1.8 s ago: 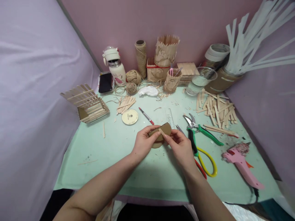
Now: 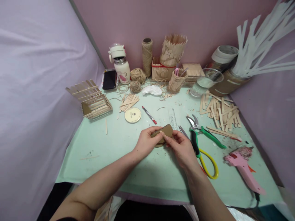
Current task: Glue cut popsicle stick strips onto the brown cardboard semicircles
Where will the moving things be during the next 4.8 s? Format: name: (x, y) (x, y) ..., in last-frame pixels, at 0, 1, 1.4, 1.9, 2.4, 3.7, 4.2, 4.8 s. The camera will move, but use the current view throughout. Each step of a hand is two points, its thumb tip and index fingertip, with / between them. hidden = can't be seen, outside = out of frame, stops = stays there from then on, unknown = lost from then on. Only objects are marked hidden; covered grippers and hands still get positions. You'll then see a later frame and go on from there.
short cut popsicle stick: (163, 134) (163, 135) (163, 136) (160, 146) (159, 145) (158, 145) stops
brown cardboard semicircle: (164, 133) (164, 133) (163, 134) (160, 144) (160, 144) (159, 143) stops
left hand: (163, 133)/(164, 129) (165, 133)/(166, 130) (164, 131)/(164, 130) (163, 142)/(166, 134) (162, 143)/(166, 132) (163, 143)/(165, 131) stops
right hand: (164, 136)/(166, 134) (164, 137)/(168, 134) (163, 138)/(168, 131) (159, 152)/(159, 129) stops

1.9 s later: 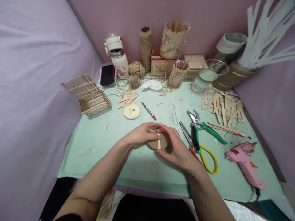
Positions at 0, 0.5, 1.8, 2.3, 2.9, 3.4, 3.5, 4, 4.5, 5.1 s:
short cut popsicle stick: (159, 142) (159, 141) (157, 141) (157, 141) (156, 139) (157, 141) (158, 141) (153, 132) (148, 125) (150, 127)
brown cardboard semicircle: (159, 141) (159, 140) (158, 140) (157, 140) (157, 138) (158, 140) (158, 140) (154, 132) (148, 124) (150, 125)
left hand: (162, 138)/(165, 130) (161, 139)/(166, 128) (162, 139)/(164, 127) (161, 138)/(163, 127) (161, 137)/(163, 128) (161, 139)/(163, 127) (162, 139)/(163, 127) (158, 130)/(157, 119) (152, 122)/(150, 115) (153, 126)/(152, 113)
right hand: (158, 148)/(158, 125) (157, 148)/(160, 123) (158, 148)/(161, 124) (157, 148)/(160, 124) (158, 148)/(159, 125) (157, 148)/(161, 124) (157, 148)/(161, 124) (155, 149)/(166, 119) (169, 137)/(162, 132) (155, 144)/(156, 126)

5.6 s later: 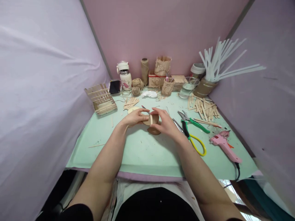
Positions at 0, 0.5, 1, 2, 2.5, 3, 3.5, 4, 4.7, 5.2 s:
short cut popsicle stick: (151, 120) (163, 115) (166, 116) (157, 124) (156, 121) stops
brown cardboard semicircle: (151, 120) (158, 121) (145, 116) (137, 122) stops
brown cardboard semicircle: (154, 130) (154, 130) (154, 130) (154, 125) stops
left hand: (151, 118)/(150, 112) (158, 125)/(156, 116) (147, 120)/(144, 113) (157, 131)/(155, 111) (155, 120)/(158, 122) (158, 123)/(157, 123) stops
right hand: (153, 124)/(151, 109) (162, 119)/(164, 106) (166, 121)/(167, 107) (157, 130)/(153, 116) (156, 127)/(154, 113) (155, 128)/(153, 113) (155, 127)/(154, 111) stops

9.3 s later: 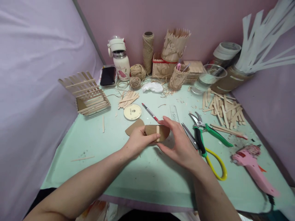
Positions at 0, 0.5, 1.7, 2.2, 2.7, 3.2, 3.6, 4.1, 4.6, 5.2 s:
short cut popsicle stick: (158, 134) (160, 135) (161, 132) (159, 135) (159, 136) (160, 137) (158, 137) (160, 137) (164, 132) (160, 133)
brown cardboard semicircle: (135, 127) (135, 127) (143, 128) (144, 129) (136, 128) stops
brown cardboard semicircle: (157, 133) (159, 135) (162, 140) stops
crumpled white tissue: (153, 87) (153, 87) (153, 87) (153, 87) (153, 87) (147, 92) (142, 93) stops
left hand: (161, 135)/(160, 132) (164, 134)/(157, 130) (139, 133)/(147, 124) (139, 135)/(151, 126) (152, 90)/(157, 83) (156, 82)/(153, 83) (161, 85)/(158, 81) (137, 66)/(140, 63) (150, 132)/(152, 133) (160, 123)/(158, 124)
right hand: (161, 141)/(162, 116) (163, 141)/(162, 120) (165, 137)/(163, 117) (164, 141)/(157, 124) (164, 141)/(156, 129) (164, 140)/(156, 129) (163, 142)/(155, 129) (165, 142)/(157, 129) (165, 139)/(162, 122) (160, 139)/(163, 120)

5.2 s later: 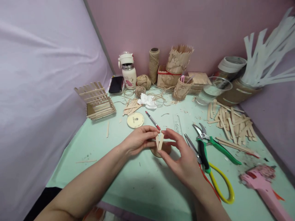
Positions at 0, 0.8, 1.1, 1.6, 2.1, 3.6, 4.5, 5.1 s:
short cut popsicle stick: (160, 142) (159, 145) (158, 146) (161, 149) (163, 152) (161, 149) (161, 141) (161, 141)
wooden popsicle stick piece: (158, 142) (158, 145) (159, 144) (162, 148) (163, 151) (161, 148) (160, 142) (161, 142)
left hand: (161, 133)/(159, 133) (162, 137)/(162, 133) (163, 138)/(160, 129) (168, 143)/(161, 140) (167, 145)/(163, 140) (165, 142)/(160, 134) (164, 138)/(162, 130) (163, 138)/(162, 132)
right hand: (160, 149)/(165, 130) (160, 151)/(164, 130) (161, 153)/(166, 129) (166, 143)/(165, 143) (166, 143)/(165, 142) (162, 154)/(165, 129) (163, 144)/(162, 152) (160, 146)/(161, 156)

